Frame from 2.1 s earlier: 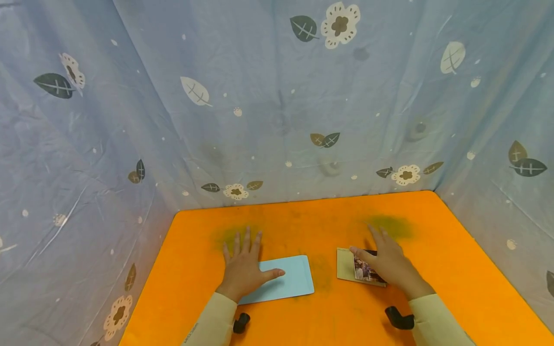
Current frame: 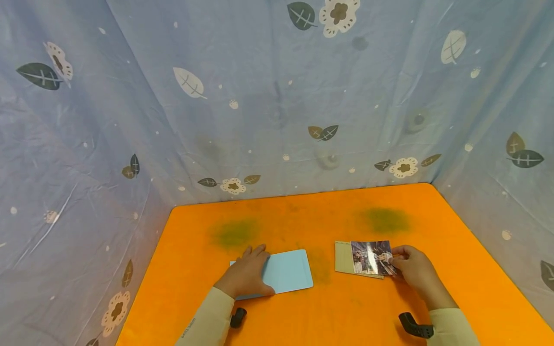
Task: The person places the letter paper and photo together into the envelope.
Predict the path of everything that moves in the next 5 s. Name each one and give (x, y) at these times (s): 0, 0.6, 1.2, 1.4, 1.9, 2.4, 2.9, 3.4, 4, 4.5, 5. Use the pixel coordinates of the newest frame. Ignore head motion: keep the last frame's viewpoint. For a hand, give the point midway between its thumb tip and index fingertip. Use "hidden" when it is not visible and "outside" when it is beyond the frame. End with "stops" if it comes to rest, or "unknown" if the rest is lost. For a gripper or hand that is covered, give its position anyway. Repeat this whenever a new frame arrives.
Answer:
glossy colorful photo: (373, 259) (371, 260) (358, 259) (357, 258) (350, 256) (344, 257) (336, 258) (331, 263) (327, 268) (325, 269) (321, 269)
right hand: (394, 256) (391, 257) (380, 258) (378, 258) (372, 257) (365, 258) (357, 260) (351, 262) (346, 268) (343, 268) (339, 266)

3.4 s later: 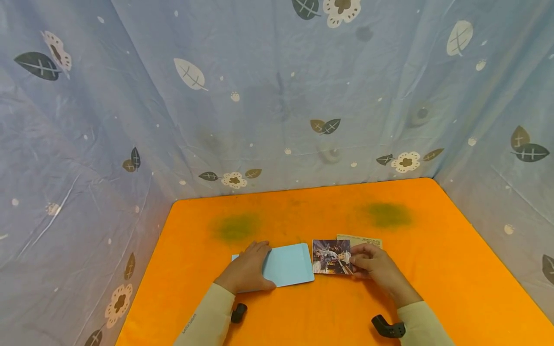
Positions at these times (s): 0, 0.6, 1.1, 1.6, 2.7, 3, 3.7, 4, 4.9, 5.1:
glossy colorful photo: (332, 258) (328, 263) (326, 264) (322, 264) (317, 265) (316, 265) (314, 265) (312, 266) stops
right hand: (352, 257) (347, 263) (344, 263) (341, 260) (331, 263) (330, 264) (325, 266) (323, 268) (318, 270) (315, 271)

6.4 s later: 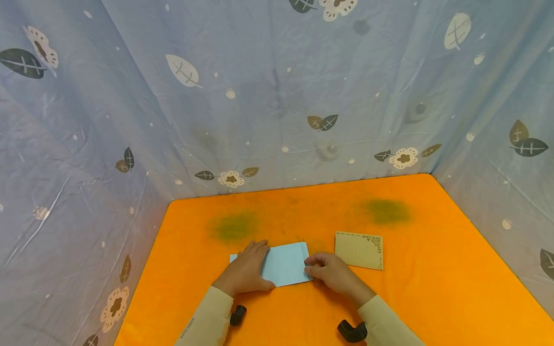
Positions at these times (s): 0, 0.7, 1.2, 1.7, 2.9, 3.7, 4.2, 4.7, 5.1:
right hand: (306, 269) (305, 269) (315, 264) (332, 252) (366, 241) (385, 234) (381, 237) (378, 241) (376, 247)

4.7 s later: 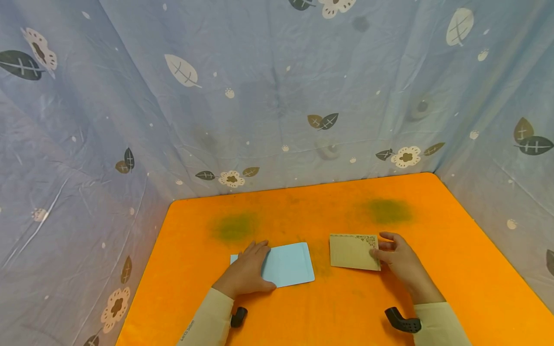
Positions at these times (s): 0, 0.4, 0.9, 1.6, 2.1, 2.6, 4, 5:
tan folded letter paper: (355, 252) (355, 254) (355, 259) (349, 255) (345, 259) (342, 255) (334, 257) (329, 262)
right hand: (379, 241) (377, 247) (374, 249) (372, 251) (368, 254) (365, 252) (356, 254) (351, 258)

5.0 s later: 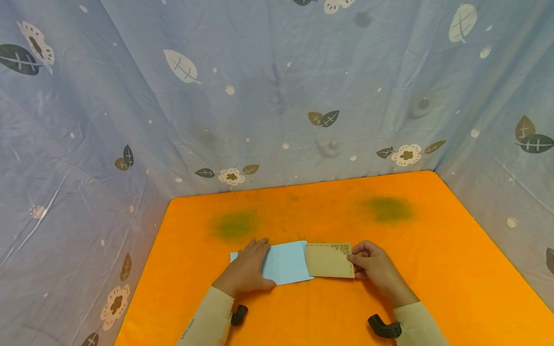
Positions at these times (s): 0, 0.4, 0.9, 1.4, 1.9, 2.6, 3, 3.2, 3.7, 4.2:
tan folded letter paper: (330, 260) (328, 260) (327, 261) (325, 260) (324, 260) (320, 260) stops
right hand: (351, 257) (350, 257) (349, 256) (347, 255) (343, 255) (335, 256) (334, 257) (334, 258) (332, 258) (329, 259)

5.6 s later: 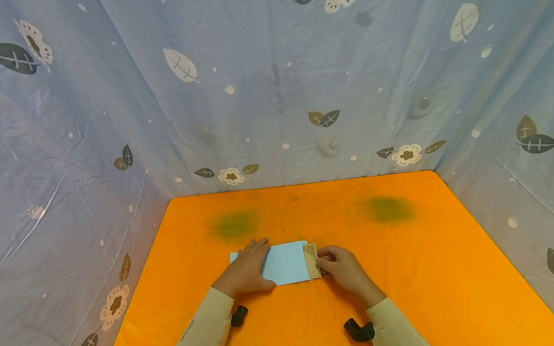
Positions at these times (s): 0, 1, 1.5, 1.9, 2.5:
right hand: (318, 260) (312, 261) stops

